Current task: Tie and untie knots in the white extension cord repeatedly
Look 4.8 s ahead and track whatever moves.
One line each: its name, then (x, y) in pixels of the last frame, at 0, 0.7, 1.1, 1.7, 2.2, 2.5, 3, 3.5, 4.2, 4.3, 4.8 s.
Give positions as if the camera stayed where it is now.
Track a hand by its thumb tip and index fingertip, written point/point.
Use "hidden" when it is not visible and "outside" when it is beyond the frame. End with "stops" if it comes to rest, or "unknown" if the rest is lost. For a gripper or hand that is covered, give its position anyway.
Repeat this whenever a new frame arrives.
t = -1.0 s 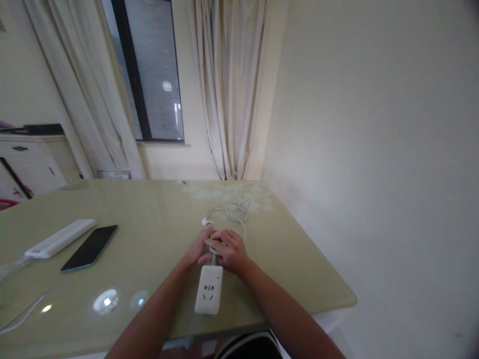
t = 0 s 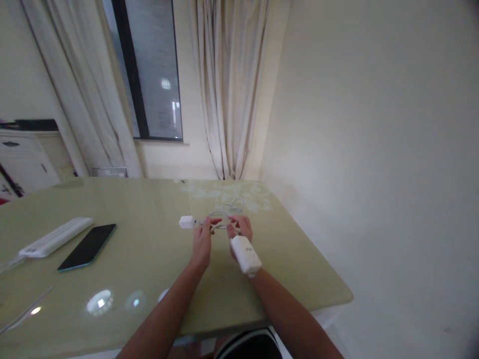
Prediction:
white extension cord: (227, 228) (219, 239) (244, 256) (250, 247) (234, 226) (233, 218) (232, 209) (234, 216) stops
left hand: (209, 217)/(219, 222) (191, 211)/(194, 221) unknown
right hand: (228, 224)/(226, 220) (219, 255)/(211, 254) (294, 259)/(290, 272) (314, 211)/(320, 242) (298, 187)/(298, 208) unknown

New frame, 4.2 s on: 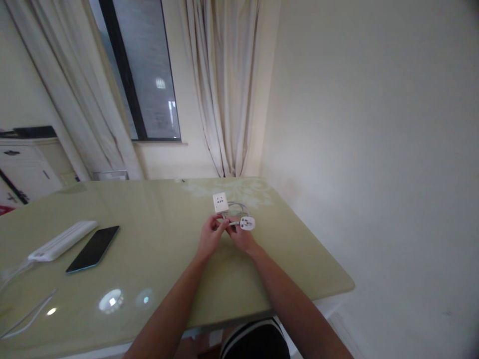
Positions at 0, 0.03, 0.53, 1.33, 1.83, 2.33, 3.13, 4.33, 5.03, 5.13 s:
white extension cord: (232, 212) (232, 213) (232, 214) (226, 212) (224, 212) stops
right hand: (224, 225)/(222, 222) (224, 226)/(222, 222) (226, 226)/(219, 220) (233, 212)/(235, 211) (234, 211)/(239, 204) (236, 213)/(234, 226) (227, 224)/(227, 214) (224, 225)/(225, 215) stops

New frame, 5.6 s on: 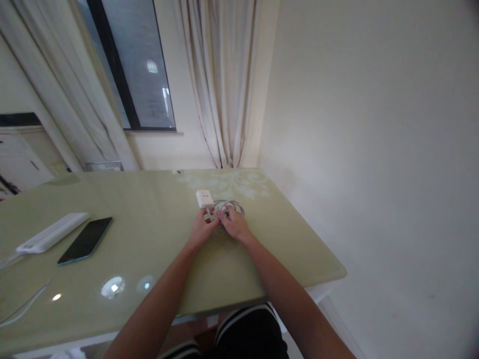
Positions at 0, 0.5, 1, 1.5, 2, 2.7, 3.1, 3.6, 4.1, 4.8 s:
white extension cord: (219, 206) (221, 208) (221, 211) (220, 209) (220, 209) (221, 211) (217, 212) (196, 213) (182, 213) (161, 214)
left hand: (222, 216)/(214, 211) (224, 218)/(218, 217) (222, 218)/(217, 218) (222, 215)/(215, 216) (220, 210)/(211, 206) (220, 210)/(220, 212) (219, 211)/(218, 208) (187, 205)/(188, 207) unknown
right hand: (218, 211)/(222, 208) (218, 212)/(221, 211) (225, 210)/(218, 208) (226, 209)/(220, 211) (223, 213)/(218, 208) (223, 213)/(223, 198) (222, 214)/(219, 202) (219, 213)/(220, 206) (217, 218)/(218, 211) (217, 220)/(217, 215)

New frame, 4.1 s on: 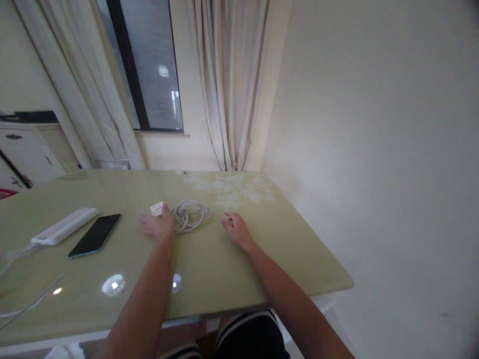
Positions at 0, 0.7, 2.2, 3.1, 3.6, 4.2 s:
white extension cord: (188, 213) (169, 213) (165, 214) stops
right hand: (222, 220)/(223, 213) (222, 222)/(222, 217) (218, 233)/(211, 230) (217, 233)/(211, 231) (218, 233)/(211, 230) (215, 229)/(212, 229)

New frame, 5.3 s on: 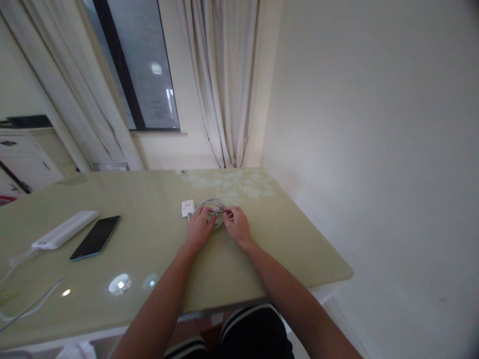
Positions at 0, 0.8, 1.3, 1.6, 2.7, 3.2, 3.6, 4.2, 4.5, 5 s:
left hand: (215, 216)/(215, 213) (217, 216)/(215, 218) (216, 216)/(213, 218) (207, 208)/(204, 211) (176, 210)/(173, 209) (176, 211)/(173, 209) (183, 209)/(185, 202) (193, 209)/(194, 209) (198, 212)/(198, 208) (175, 203)/(179, 202)
right hand: (225, 214)/(223, 213) (226, 215)/(224, 208) (227, 214)/(224, 212) (228, 214)/(225, 212) (229, 214)/(230, 211) (231, 205)/(236, 204) (235, 203)/(239, 203) stops

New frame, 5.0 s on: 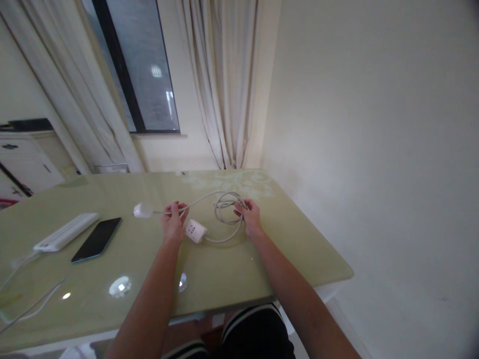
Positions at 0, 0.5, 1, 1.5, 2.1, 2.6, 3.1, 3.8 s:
white extension cord: (216, 212) (212, 218) (213, 219) (218, 220) (221, 221) (226, 212) stops
left hand: (175, 204)/(179, 204) (170, 204)/(176, 203) (182, 201)/(188, 205) (210, 209)/(212, 210) (219, 211)/(219, 205) (208, 205)/(208, 202) (209, 208)/(211, 205) (226, 226)/(230, 218)
right hand: (235, 204)/(240, 203) (230, 210)/(234, 208) (232, 208)/(234, 197) (224, 215)/(222, 200) (227, 208)/(227, 207) (260, 193)/(258, 193) (260, 194)/(259, 193) (257, 193)/(248, 196)

